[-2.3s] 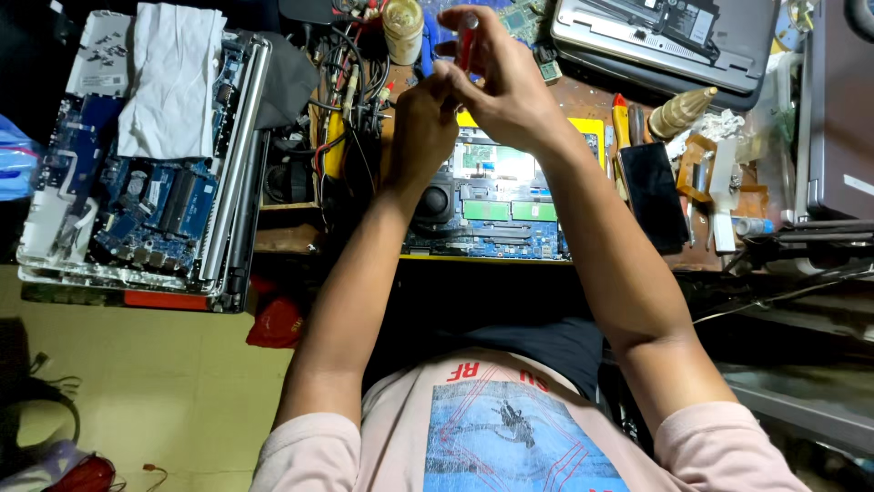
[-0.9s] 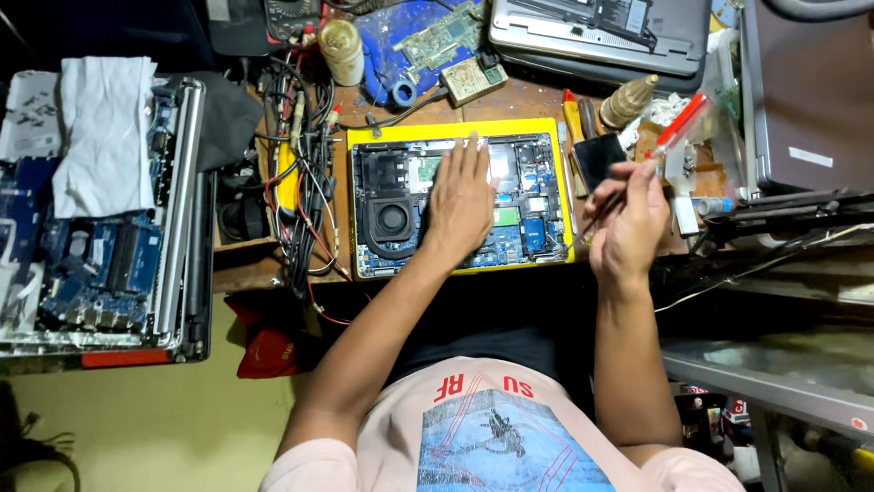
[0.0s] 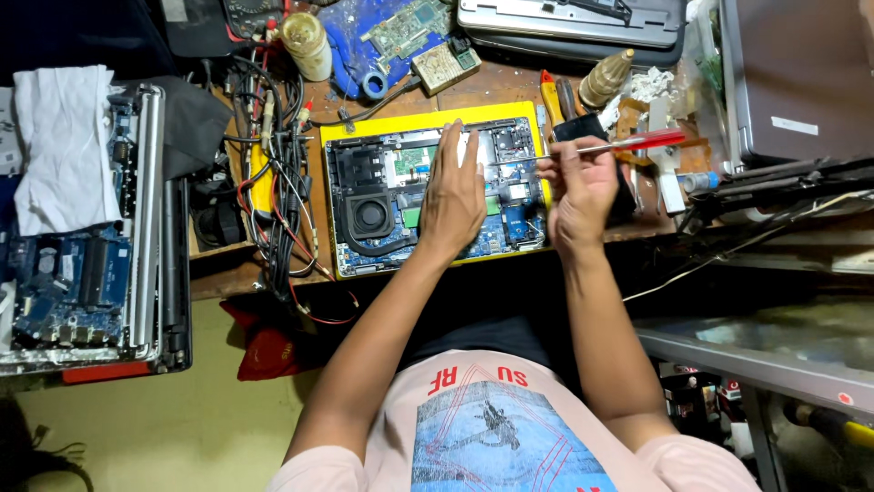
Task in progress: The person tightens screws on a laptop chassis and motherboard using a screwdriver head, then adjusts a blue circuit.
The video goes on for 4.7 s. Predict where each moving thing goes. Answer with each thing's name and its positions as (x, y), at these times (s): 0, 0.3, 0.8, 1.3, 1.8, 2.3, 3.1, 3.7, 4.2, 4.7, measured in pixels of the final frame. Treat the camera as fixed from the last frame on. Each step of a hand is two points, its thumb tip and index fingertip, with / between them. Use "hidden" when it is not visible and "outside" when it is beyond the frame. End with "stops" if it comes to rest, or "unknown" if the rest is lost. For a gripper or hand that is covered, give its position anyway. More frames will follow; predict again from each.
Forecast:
red-handled screwdriver: (598, 149) (567, 150) (562, 150) (561, 155) (563, 161) (566, 158) (623, 119) (547, 70) (532, 67) (524, 63)
left hand: (472, 169)/(478, 135) (481, 170)/(478, 150) (480, 169)/(483, 161) (474, 168)/(474, 173) (450, 152)/(455, 159) (454, 152)/(459, 161) (497, 177)/(491, 157) (504, 179)/(489, 148) (504, 179)/(489, 148) (503, 178)/(491, 155)
right hand: (572, 145)/(582, 139) (541, 146)/(540, 140) (534, 149)/(532, 144) (528, 154)/(527, 154) (539, 155)/(539, 154) (540, 154)/(540, 153) (581, 111)/(576, 108) (524, 94)/(516, 95) (497, 93)/(512, 98) (488, 90)/(512, 109)

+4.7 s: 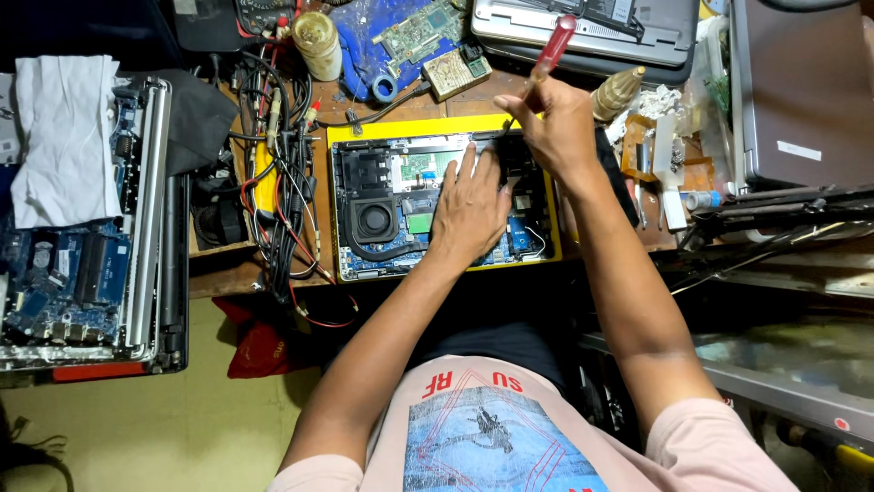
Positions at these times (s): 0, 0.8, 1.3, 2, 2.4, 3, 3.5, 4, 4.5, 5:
red-handled screwdriver: (538, 74) (534, 65) (539, 53) (546, 72) (529, 83) (538, 71) (590, 166) (577, 169) stops
left hand: (510, 187)/(498, 163) (509, 188)/(498, 157) (511, 184)/(499, 162) (510, 185)/(497, 159) (511, 181)/(497, 161) (511, 187)/(497, 156) (495, 184)/(492, 160) (492, 183)/(492, 172) (494, 184)/(500, 176) (489, 184)/(495, 181)
right hand: (500, 98)/(523, 119) (534, 75)/(550, 28) (549, 26)/(554, 17) (519, 30)/(575, 83) (518, 102)/(532, 73) (522, 53)/(540, 58) (560, 155)/(558, 159) (545, 161)/(546, 165) stops

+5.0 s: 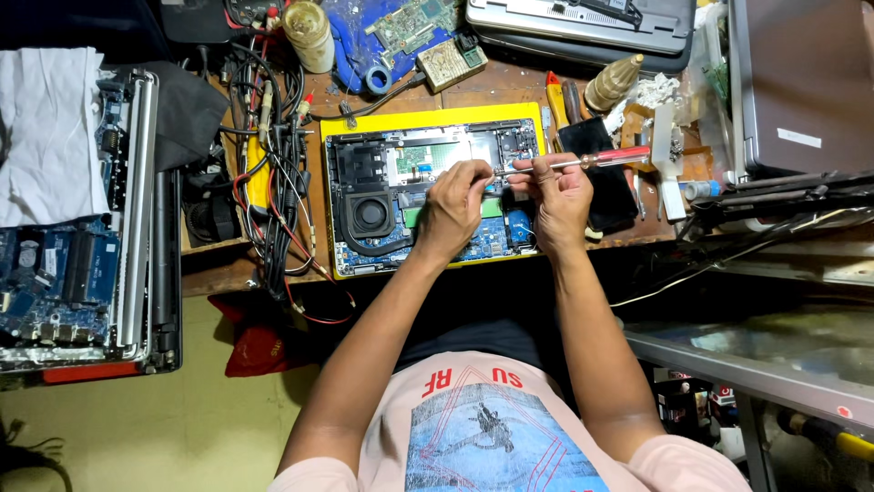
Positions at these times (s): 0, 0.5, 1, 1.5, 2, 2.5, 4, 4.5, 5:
red-handled screwdriver: (576, 163) (574, 165) (574, 165) (574, 168) (578, 172) (578, 172) (587, 78) (579, 75) (589, 74)
left hand: (486, 177)/(493, 174) (490, 178)/(483, 170) (488, 177)/(490, 175) (471, 174)/(478, 182) (462, 166)/(471, 181) (462, 168)/(468, 186) (510, 187)/(500, 155) stops
right hand: (538, 156)/(538, 161) (538, 159)/(536, 162) (538, 159)/(534, 162) (538, 162)/(534, 165) (554, 165)/(550, 165) (554, 164)/(550, 165) (549, 91)/(557, 104) (538, 90)/(559, 102) (551, 87)/(561, 96)

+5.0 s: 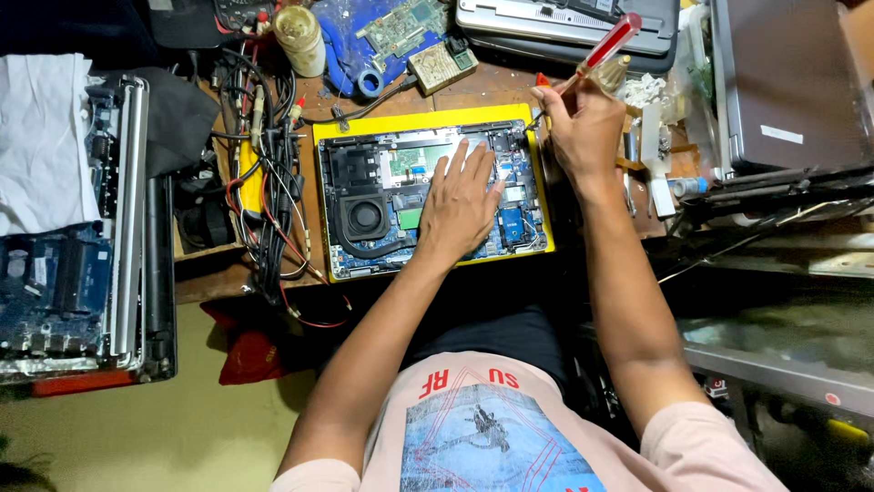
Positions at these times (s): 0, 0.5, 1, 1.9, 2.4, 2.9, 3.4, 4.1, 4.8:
red-handled screwdriver: (579, 72) (569, 69) (588, 143) (570, 156) stops
left hand: (502, 182)/(493, 153) (503, 183)/(493, 153) (490, 176)/(482, 147) (484, 177)/(486, 165) (485, 177)/(487, 164) (480, 175)/(487, 171) (476, 172)/(482, 171) stops
right hand: (543, 86)/(553, 95) (547, 90)/(550, 99) (545, 140)/(551, 142) (532, 155)/(537, 158) (529, 154)/(536, 158) (522, 159)/(529, 163) stops

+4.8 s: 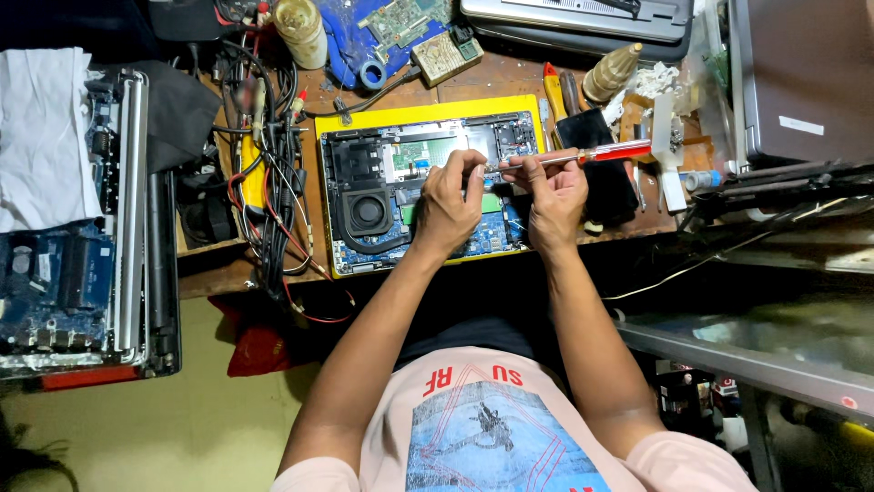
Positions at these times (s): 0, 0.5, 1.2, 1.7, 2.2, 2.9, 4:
left hand: (475, 167)/(483, 160) (482, 170)/(485, 168) (481, 164)/(484, 168) (470, 156)/(477, 159) (469, 153)/(476, 158) (466, 154)/(473, 158) (497, 190)/(487, 157)
right hand: (527, 154)/(533, 159) (526, 155)/(535, 159) (523, 157)/(529, 161) (536, 156)/(542, 160) (549, 154)/(554, 160) (545, 154)/(553, 162) (523, 152)/(535, 155)

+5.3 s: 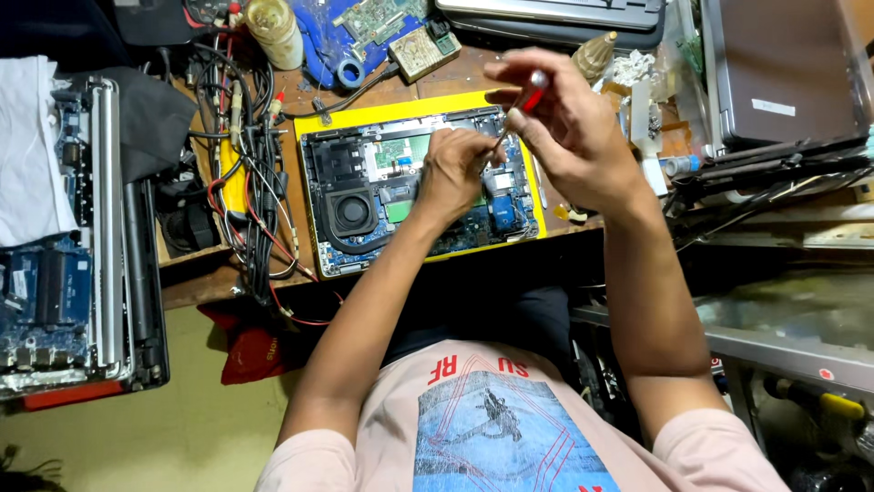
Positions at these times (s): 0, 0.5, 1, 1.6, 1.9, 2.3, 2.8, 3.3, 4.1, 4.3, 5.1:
red-handled screwdriver: (519, 112) (519, 112) (518, 110) (521, 131) (527, 122) (611, 167) (607, 198) (589, 205) (584, 210) (583, 210) (604, 232)
left hand: (495, 152)/(505, 161) (484, 139)/(496, 150) (478, 145)/(499, 152) (481, 167)/(507, 153) (474, 168)/(481, 144) (448, 175)/(463, 157) (460, 179)/(471, 164) (493, 226)/(496, 220) (496, 226)/(489, 210) (493, 227)/(488, 215) (467, 210)/(473, 214)
right hand: (511, 115)/(506, 62) (492, 120)/(499, 68) (504, 102)/(527, 97) (493, 137)/(501, 133) (508, 126)/(513, 128) (604, 155)/(602, 157) (617, 187)/(611, 190) (563, 209)/(572, 202) (555, 211)/(561, 205) (556, 211)/(562, 205) (563, 220)/(573, 219)

